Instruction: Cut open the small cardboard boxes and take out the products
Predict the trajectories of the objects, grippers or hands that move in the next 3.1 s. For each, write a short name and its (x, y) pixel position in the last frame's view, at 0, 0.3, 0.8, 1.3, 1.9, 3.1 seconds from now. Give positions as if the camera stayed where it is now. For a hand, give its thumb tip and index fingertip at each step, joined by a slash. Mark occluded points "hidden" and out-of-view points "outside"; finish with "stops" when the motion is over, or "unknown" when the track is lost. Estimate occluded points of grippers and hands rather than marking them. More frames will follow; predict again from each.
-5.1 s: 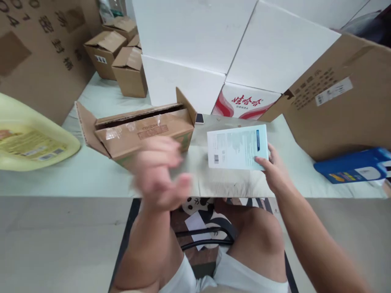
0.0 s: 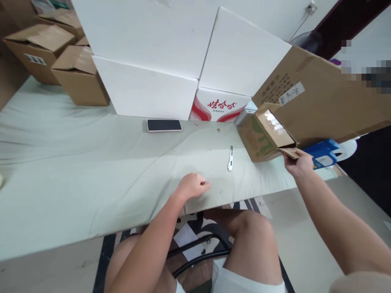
cardboard box with green print: (266, 134) (261, 126) (257, 118) (252, 119) stops
small plain cardboard box: (81, 77) (81, 77) (81, 77) (81, 77) (76, 85) (69, 104)
left hand: (209, 184)/(197, 192) (209, 182)/(199, 189) (212, 180)/(199, 183) (204, 178)/(189, 186) (151, 173)/(130, 188) (82, 163)/(96, 186)
right hand: (291, 152)/(295, 146) (286, 138)/(286, 134) (283, 120)/(270, 122) (203, 137)/(203, 139) (76, 98)/(77, 82) (93, 123)/(81, 104)

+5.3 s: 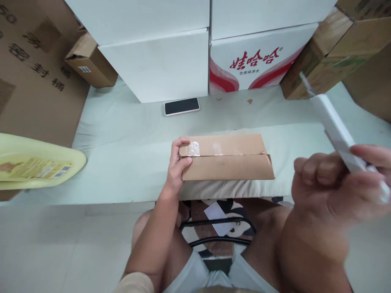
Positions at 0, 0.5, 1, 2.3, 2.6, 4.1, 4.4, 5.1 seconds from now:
small plain cardboard box: (226, 158) (220, 157) (220, 159) (224, 158) (230, 164) (252, 162) (249, 164) (240, 160)
white utility knife: (339, 134) (268, 177) (273, 171) (269, 142) stops
yellow product box: hidden hidden hidden (214, 152) (214, 152) (248, 154) (244, 153) (233, 149)
left hand: (190, 159)/(187, 143) (190, 162)/(188, 144) (190, 162)/(189, 144) (189, 148)/(179, 153) (180, 157)/(195, 160) (275, 175)/(238, 167) unknown
right hand: (366, 177)/(332, 160) (269, 177)/(253, 180) (273, 163)/(261, 170) (283, 146)/(270, 147) (311, 171)/(259, 190) (291, 171)/(294, 173) (292, 171)/(295, 175) (287, 172)/(289, 175)

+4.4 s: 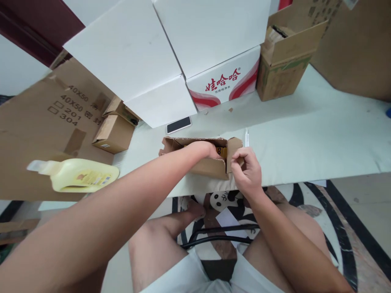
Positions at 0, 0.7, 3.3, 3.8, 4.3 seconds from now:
small plain cardboard box: (200, 158) (199, 157) (149, 141) stops
yellow product box: (214, 152) (205, 151) (204, 146) (198, 136) (183, 92)
right hand: (235, 160)/(233, 162) (234, 161)/(231, 163) (211, 163)/(206, 152) (210, 151)/(215, 141) (177, 129)/(187, 100)

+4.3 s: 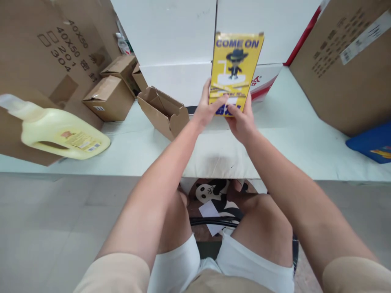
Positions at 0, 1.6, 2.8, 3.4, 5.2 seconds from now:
small plain cardboard box: (163, 113) (163, 113) (192, 111) (288, 103) hidden
yellow product box: (234, 73) hidden (264, 86) (264, 86) hidden
left hand: (225, 94)/(217, 77) (225, 140)/(216, 145) (224, 158)/(209, 162) (225, 154)/(213, 155) unknown

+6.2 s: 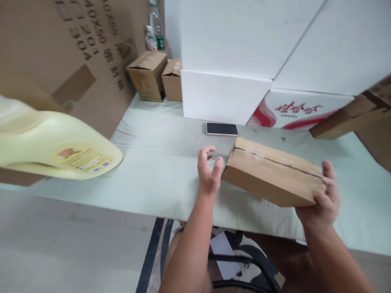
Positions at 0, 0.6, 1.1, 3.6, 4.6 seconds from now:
white utility knife: (309, 182) (309, 182) (309, 180) (354, 185) (354, 185)
small cardboard box with white label: (275, 173) (237, 174) (244, 176) (254, 180) (266, 189)
left hand: (220, 157)/(216, 150) (260, 172)/(242, 153) (264, 178)/(244, 158) (275, 177)/(261, 175) (269, 181)/(249, 170)
right hand: (312, 192)/(307, 171) (328, 196)/(311, 177) (304, 186)/(304, 177) (338, 188)/(327, 180) (387, 227)/(389, 239)

